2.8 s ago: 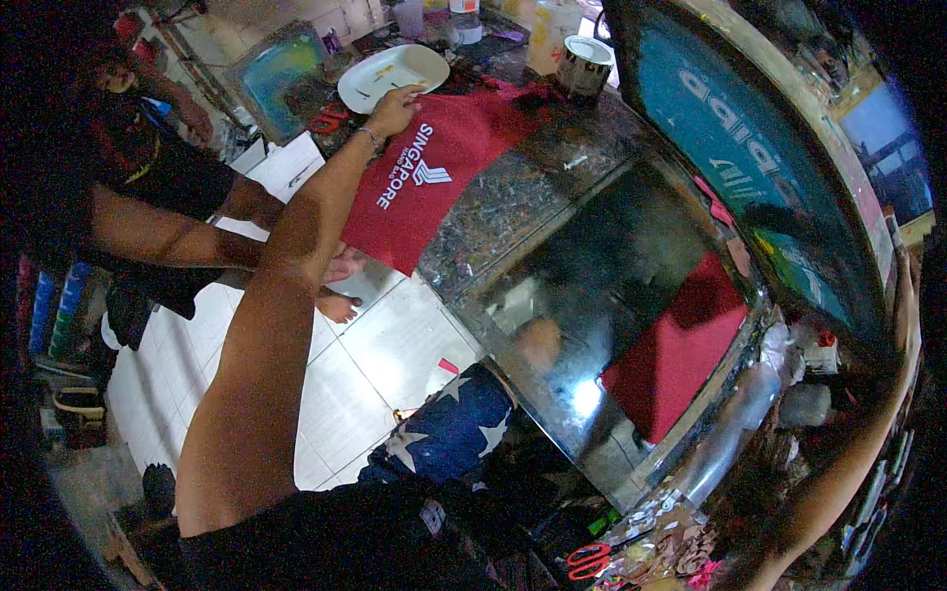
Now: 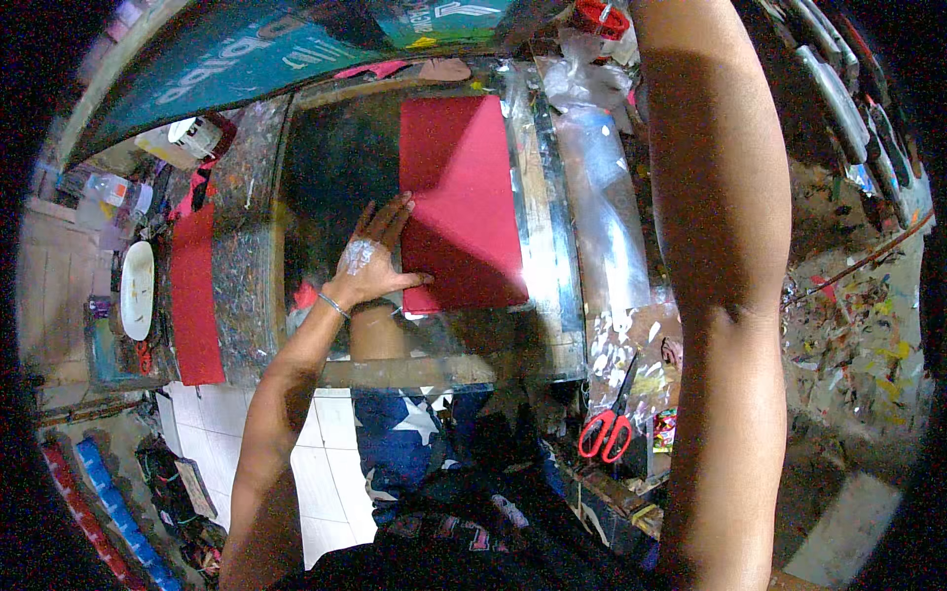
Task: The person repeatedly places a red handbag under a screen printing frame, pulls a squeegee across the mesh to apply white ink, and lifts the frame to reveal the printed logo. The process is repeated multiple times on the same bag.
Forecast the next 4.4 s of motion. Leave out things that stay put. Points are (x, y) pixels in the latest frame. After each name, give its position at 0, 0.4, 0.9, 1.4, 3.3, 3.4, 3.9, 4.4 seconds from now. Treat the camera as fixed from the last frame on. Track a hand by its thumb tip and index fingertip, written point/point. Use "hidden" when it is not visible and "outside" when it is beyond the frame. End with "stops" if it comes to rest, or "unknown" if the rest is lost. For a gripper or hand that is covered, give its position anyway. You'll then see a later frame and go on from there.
red fabric bag: (460, 204) (449, 222) (451, 266) (444, 194) (461, 204) (460, 205) (460, 206) (441, 214)
screen printing frame with teal mesh: hidden (311, 44) (312, 39) (314, 34) hidden hidden hidden (308, 80)
left hand: (428, 281)/(411, 200) (428, 305)/(398, 258) (425, 220)/(444, 190) (414, 166)/(411, 165) (430, 270)/(418, 192) (429, 272)/(418, 194) (427, 273)/(416, 193) (255, 136)/(182, 68)

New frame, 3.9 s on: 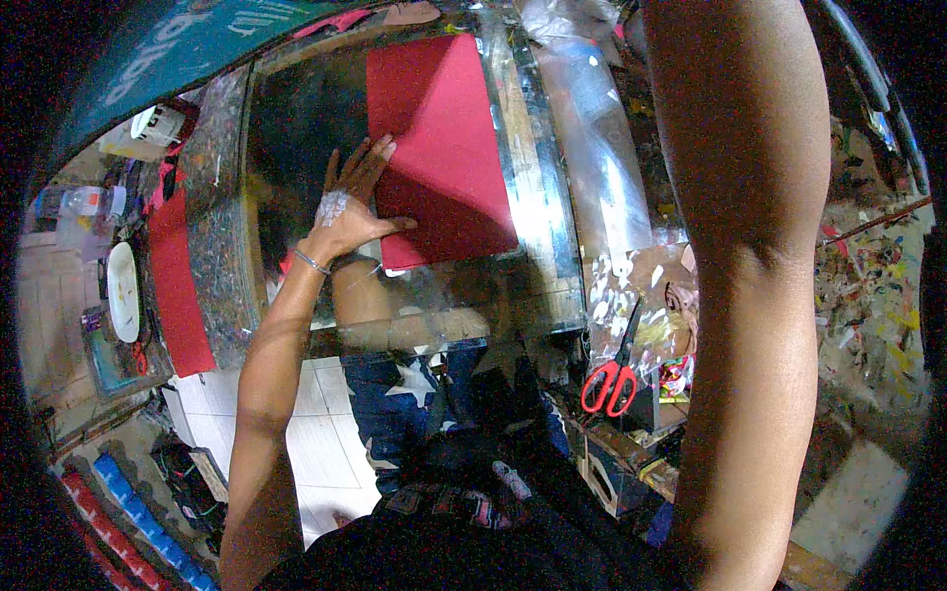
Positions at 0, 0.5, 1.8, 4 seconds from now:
red fabric bag: (438, 151) (404, 158) hidden (401, 149)
screen printing frame with teal mesh: hidden (239, 40) (338, 170) outside
left hand: (410, 226)/(390, 143) (197, 112)/(113, 68) (364, 303)/(339, 273) (316, 120)/(314, 99)

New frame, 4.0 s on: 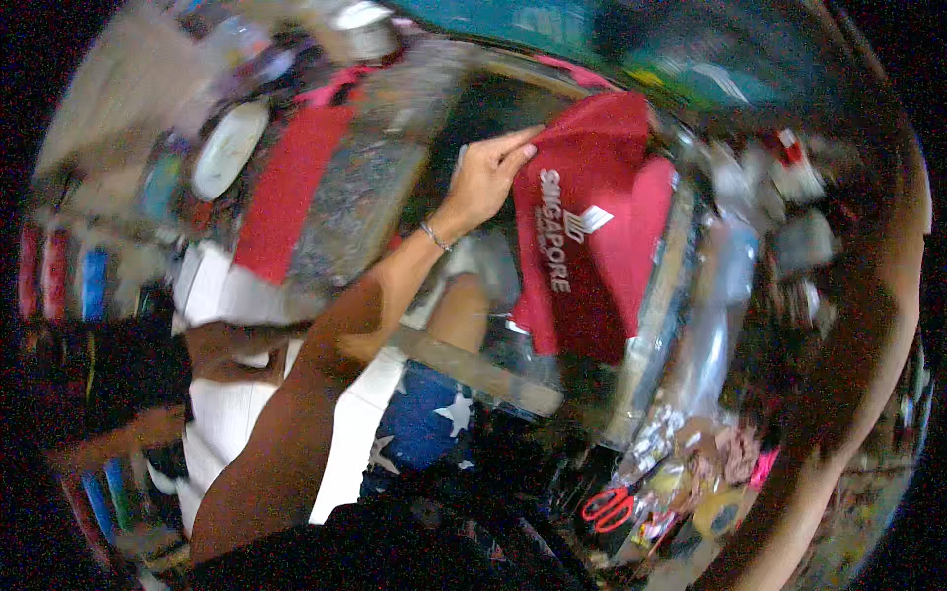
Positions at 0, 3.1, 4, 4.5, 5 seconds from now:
screen printing frame with teal mesh: (681, 59) (560, 84) (516, 203) stops
wooden squeegee: hidden hidden (573, 324) (630, 154) (635, 115)
left hand: (526, 152)/(532, 133) (466, 118)/(459, 27) (470, 323)/(467, 286) (463, 330)/(460, 295) (463, 332)/(459, 298)

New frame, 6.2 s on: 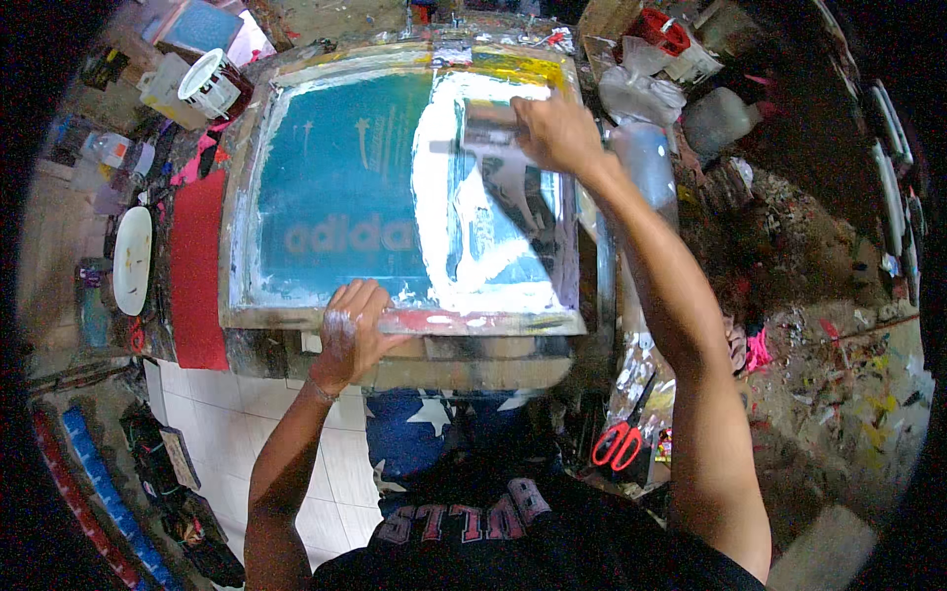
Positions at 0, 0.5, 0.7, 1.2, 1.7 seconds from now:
wooden squeegee: (506, 121) (509, 242) (510, 229) (495, 280) (499, 71)
right hand: (525, 127)/(524, 117) (533, 253)/(535, 241) (533, 238)/(529, 227) (518, 275)/(513, 258) (513, 80)/(511, 71)

